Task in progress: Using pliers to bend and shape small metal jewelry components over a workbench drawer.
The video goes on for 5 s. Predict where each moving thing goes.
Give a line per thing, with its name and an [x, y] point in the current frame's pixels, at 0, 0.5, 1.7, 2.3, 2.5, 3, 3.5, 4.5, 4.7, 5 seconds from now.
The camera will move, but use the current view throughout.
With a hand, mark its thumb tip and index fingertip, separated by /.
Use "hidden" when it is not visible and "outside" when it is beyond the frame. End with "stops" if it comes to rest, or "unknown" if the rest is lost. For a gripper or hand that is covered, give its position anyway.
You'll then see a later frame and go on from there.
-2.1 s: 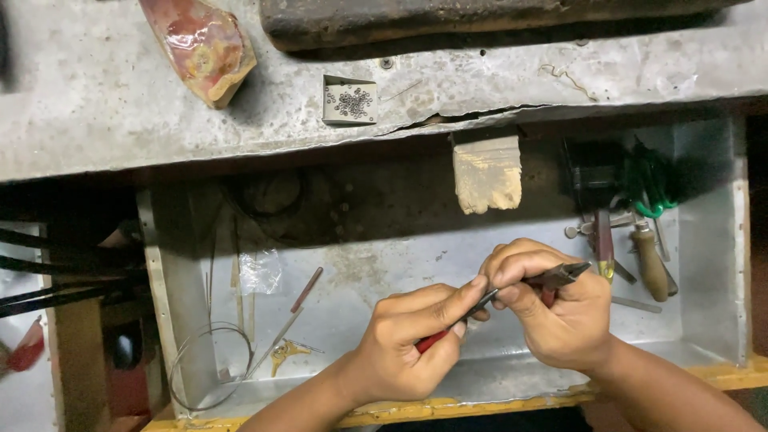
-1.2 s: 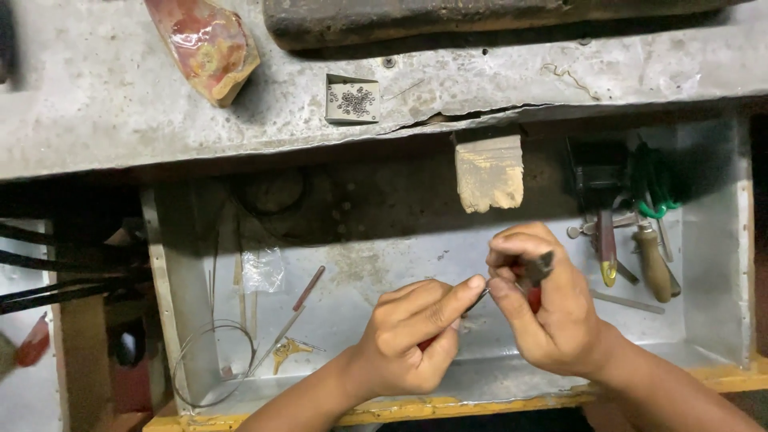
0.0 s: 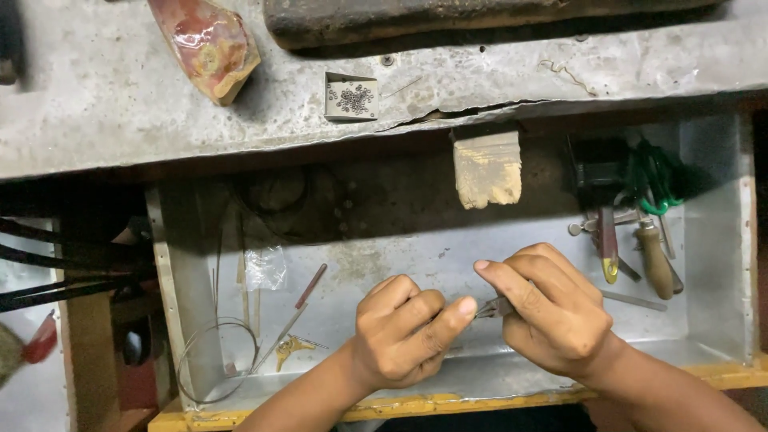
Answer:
red-handled pliers: [473, 317] [468, 323] [475, 364] [478, 370] [477, 366] [475, 347] [474, 339] [457, 322] [453, 321] [428, 303]
red-handled pliers: [502, 307] [513, 287] [524, 318] [528, 326] [529, 326] [530, 301] [528, 299] [560, 296] [553, 292] [577, 259]
left hand: [443, 315]/[469, 306] [468, 335]/[485, 288] [464, 373]/[507, 344] [461, 376]/[508, 346] [466, 375]/[509, 345] [479, 358]/[508, 319] [477, 352]/[504, 314] [471, 327]/[489, 284] [473, 335]/[486, 284] [438, 309]/[457, 257]
right hand: [527, 275]/[482, 265] [512, 251]/[486, 248] [513, 305]/[487, 285] [515, 305]/[491, 293] [523, 302]/[493, 290] [508, 296]/[499, 265] [513, 272]/[504, 260] [512, 295]/[506, 285] [505, 292]/[499, 285] [523, 244]/[518, 246]

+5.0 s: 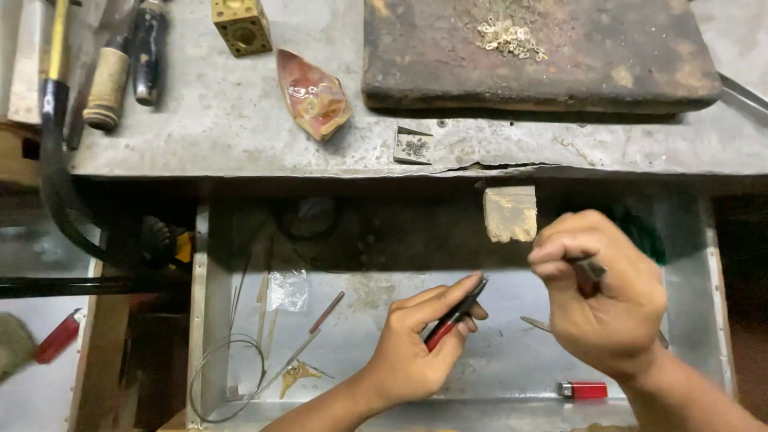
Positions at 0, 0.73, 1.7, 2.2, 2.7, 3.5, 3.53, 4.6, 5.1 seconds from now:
red-handled pliers: [455, 314] [410, 268] [406, 262] [409, 262] [466, 284] [496, 293] [496, 293] [476, 317] [478, 318]
red-handled pliers: [586, 271] [532, 258] [489, 275] [470, 289] [532, 273] [553, 282] [554, 282] [560, 286] [560, 285]
left hand: [462, 322]/[483, 276] [419, 283]/[416, 231] [416, 273]/[404, 228] [419, 272]/[407, 229] [447, 293]/[471, 264] [471, 301]/[491, 288] [470, 301]/[491, 288] [468, 319]/[498, 289] [465, 320]/[497, 289]
right hand: [545, 257]/[538, 263] [475, 255]/[478, 253] [486, 283]/[479, 266] [475, 294]/[470, 278] [503, 278]/[501, 280] [514, 291]/[509, 289] stops

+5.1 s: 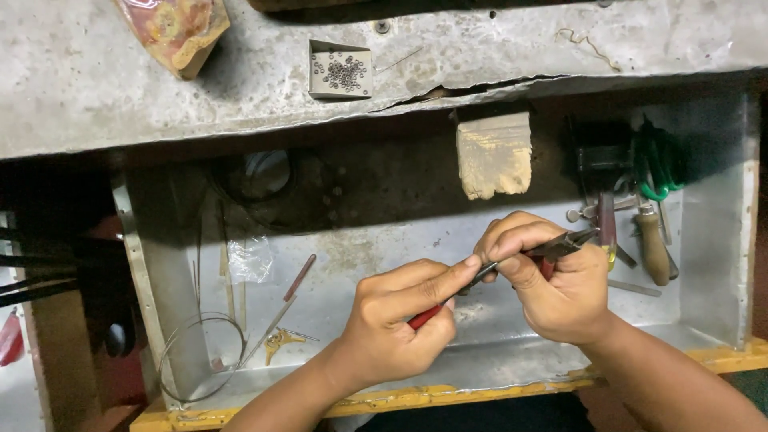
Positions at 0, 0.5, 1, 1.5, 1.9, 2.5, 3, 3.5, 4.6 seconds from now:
red-handled pliers: [454, 295] [456, 296] [471, 298] [471, 319] [471, 321] [476, 300] [458, 316] [458, 331] [466, 346]
red-handled pliers: [557, 248] [558, 252] [517, 280] [507, 292] [507, 295] [507, 288] [513, 271] [526, 287] [525, 302]
left hand: [441, 294]/[475, 262] [439, 292]/[475, 263] [439, 296]/[470, 287] [449, 313]/[476, 302] [451, 310]/[474, 304] [439, 304]/[470, 292] [463, 322]/[481, 276] [470, 338]/[494, 296] [475, 353]/[508, 319]
right hand: [504, 259]/[495, 256] [502, 261]/[495, 260] [500, 260]/[481, 246] [539, 250]/[489, 242] [536, 255]/[491, 245] [545, 259]/[492, 249] [492, 243]/[479, 240] [493, 273]/[482, 261] [514, 276]/[484, 276]

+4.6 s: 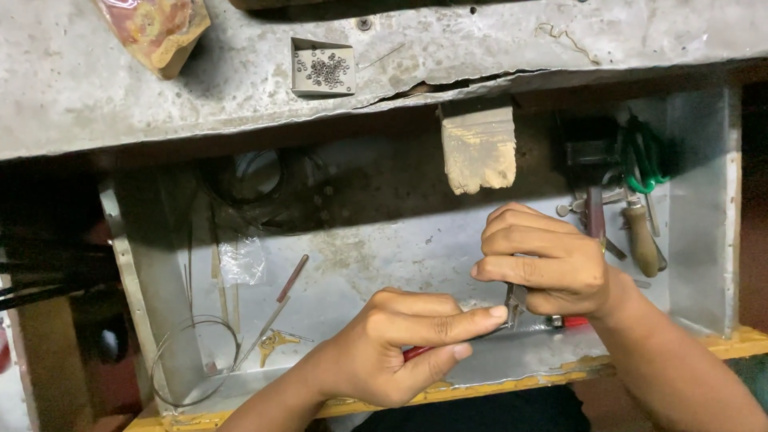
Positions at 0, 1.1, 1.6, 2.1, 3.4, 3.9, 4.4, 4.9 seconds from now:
red-handled pliers: [458, 340] [444, 303] [395, 265] [360, 239] [466, 255] [471, 254] [445, 291] [446, 292]
red-handled pliers: [516, 294] [554, 260] [354, 69] [510, 297] [534, 224] [537, 230] [545, 243] [545, 243]
left hand: [468, 346]/[499, 312] [425, 300]/[470, 268] [401, 273]/[415, 215] [371, 248]/[365, 189] [424, 270]/[457, 253] [434, 269]/[461, 251] [438, 296]/[466, 258] [440, 291]/[469, 258]
right hand: [504, 269]/[475, 270] [500, 266]/[497, 261] [398, 63]/[334, 43] [452, 300]/[460, 291] [495, 239]/[487, 241] [491, 243]/[485, 245] [493, 260]/[490, 250] [496, 256]/[489, 251]

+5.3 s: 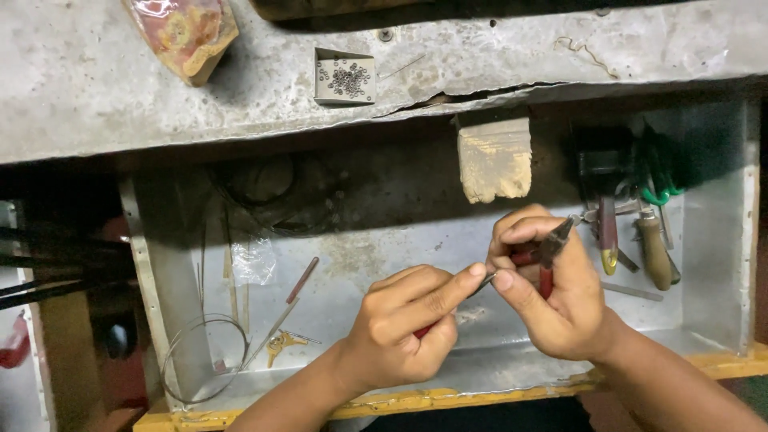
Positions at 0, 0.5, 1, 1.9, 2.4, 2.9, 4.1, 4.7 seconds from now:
red-handled pliers: [462, 299] [478, 319] [482, 321] [459, 320] [463, 327] [464, 327] [393, 271] [378, 239]
red-handled pliers: [548, 248] [508, 295] [509, 307] [516, 280] [521, 283] [522, 282] [419, 47] [468, 239]
left hand: [441, 298]/[475, 272] [455, 318]/[480, 302] [448, 316]/[482, 309] [468, 327]/[488, 279] [473, 336]/[496, 288] [474, 334]/[496, 287] [404, 272]/[411, 219] [392, 247]/[377, 192]
right hand: [503, 273]/[508, 240] [526, 254]/[481, 254] [534, 269]/[488, 264] [536, 246]/[492, 239] [524, 250]/[501, 244] [534, 250]/[498, 248] [377, 32]/[389, 42] [466, 245]/[459, 232]

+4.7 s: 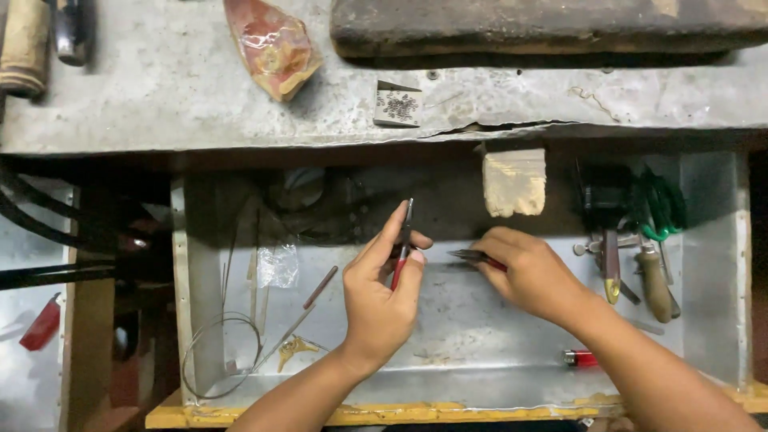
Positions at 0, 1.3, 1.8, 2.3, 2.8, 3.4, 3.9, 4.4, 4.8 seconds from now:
red-handled pliers: [403, 246] [498, 278] [496, 277] [469, 302] [469, 303] [481, 296] [482, 296] [482, 297] [497, 302]
red-handled pliers: [480, 258] [548, 256] [547, 257] [554, 262] [557, 263] [558, 265] [560, 268] [559, 266] [519, 291]
left hand: [415, 254]/[405, 204] [463, 287]/[491, 274] [460, 290]/[491, 267] [462, 304]/[494, 275] [458, 301]/[494, 275] [459, 297]/[496, 274] [455, 300]/[495, 274] [453, 301]/[492, 275] [463, 302]/[493, 288]
right hand: [477, 264]/[472, 251] [520, 271]/[506, 271] [515, 271]/[505, 271] [515, 279]/[510, 271] [516, 282]/[512, 273] [512, 279]/[510, 272] [514, 280]/[512, 272] [512, 278]/[509, 273] [520, 263]/[500, 249]

